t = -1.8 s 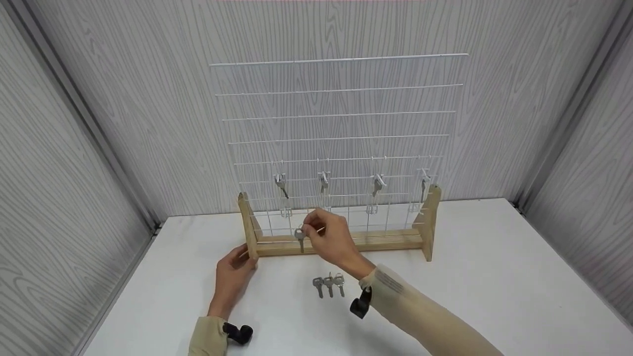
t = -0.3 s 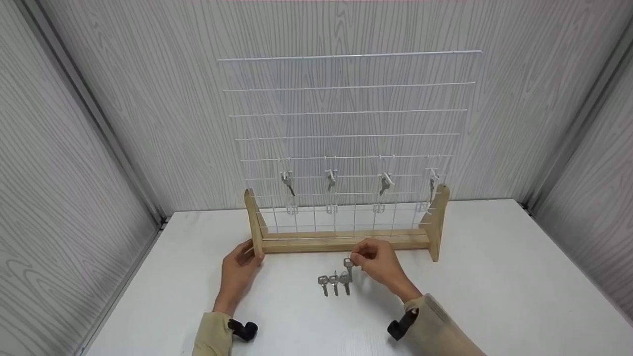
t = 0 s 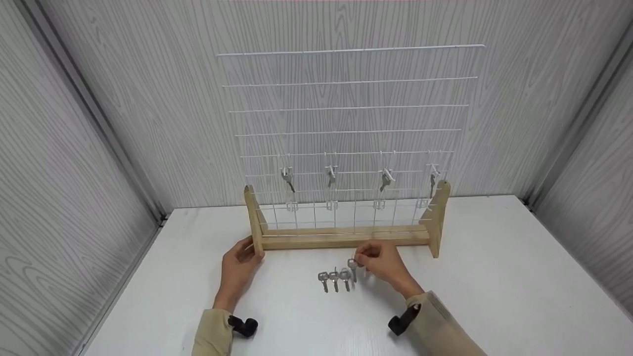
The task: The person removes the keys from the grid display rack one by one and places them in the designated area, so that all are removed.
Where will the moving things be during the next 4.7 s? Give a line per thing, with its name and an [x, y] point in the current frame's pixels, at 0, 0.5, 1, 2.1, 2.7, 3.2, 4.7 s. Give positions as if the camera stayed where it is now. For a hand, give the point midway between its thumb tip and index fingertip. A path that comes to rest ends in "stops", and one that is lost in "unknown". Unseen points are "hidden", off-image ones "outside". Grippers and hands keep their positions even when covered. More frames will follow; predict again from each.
right hand: [351, 251] [354, 257] [352, 260] [356, 243] [382, 212] [406, 197] [433, 172]

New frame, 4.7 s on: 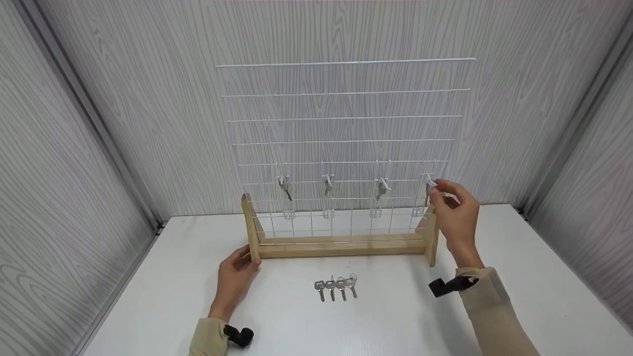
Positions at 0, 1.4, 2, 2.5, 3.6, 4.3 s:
silver key with ring: [428, 187] [431, 195] [424, 202] [403, 211] [382, 237] [368, 261]
right hand: [428, 181] [431, 181] [425, 187] [405, 196] [382, 222] [366, 244]

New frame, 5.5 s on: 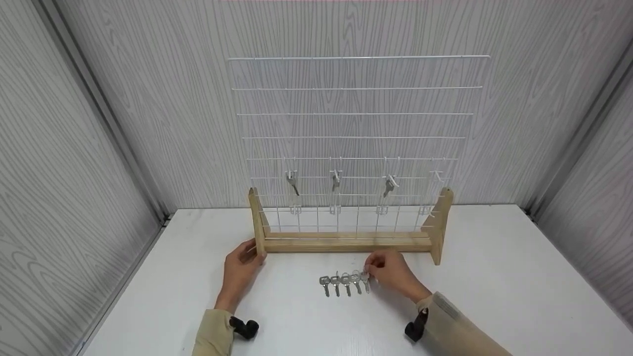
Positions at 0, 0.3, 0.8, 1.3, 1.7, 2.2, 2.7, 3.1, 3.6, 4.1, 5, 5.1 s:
right hand: [362, 263] [362, 264] [361, 265] [361, 266] [364, 258] [371, 241] [385, 218] [392, 194] [392, 176] stops

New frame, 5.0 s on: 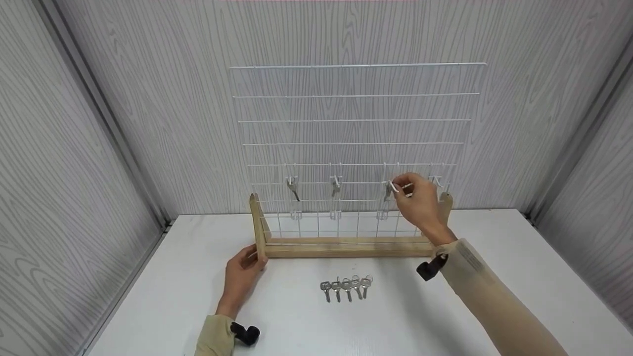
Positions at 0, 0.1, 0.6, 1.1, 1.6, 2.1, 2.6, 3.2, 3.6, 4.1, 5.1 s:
silver key with ring: [389, 191] [389, 191] [391, 192] [395, 195] [396, 198] [400, 202] [400, 209] [395, 221] [389, 233] [382, 257] [376, 285]
right hand: [389, 181] [389, 182] [391, 182] [394, 184] [395, 188] [399, 190] [402, 196] [396, 207] [387, 220] [379, 241] [372, 268]

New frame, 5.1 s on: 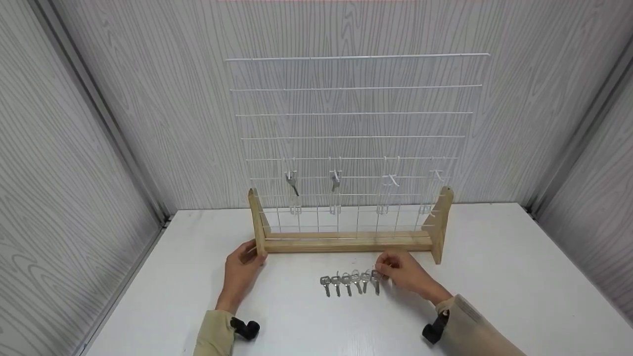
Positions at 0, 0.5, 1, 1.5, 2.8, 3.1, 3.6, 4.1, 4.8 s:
right hand: [373, 263] [374, 263] [373, 265] [372, 266] [365, 250] [363, 238] [355, 217] [349, 197] [342, 176]

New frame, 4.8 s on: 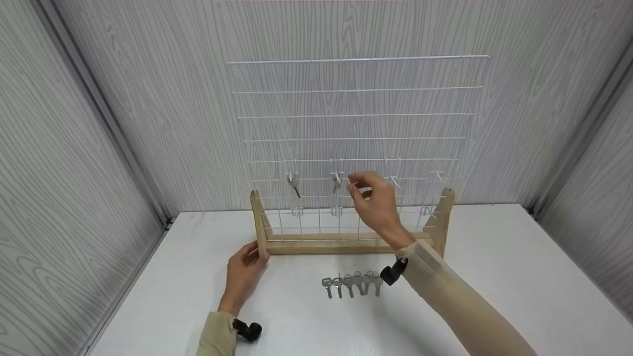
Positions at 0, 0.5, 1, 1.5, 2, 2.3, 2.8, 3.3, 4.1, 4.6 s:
silver key with ring: [336, 182] [336, 182] [336, 183] [336, 183] [339, 185] [340, 187] [342, 190] [346, 197] [355, 213] [366, 224]
right hand: [343, 178] [336, 170] [334, 170] [334, 170] [335, 172] [337, 172] [339, 176] [344, 184] [354, 199] [364, 207]

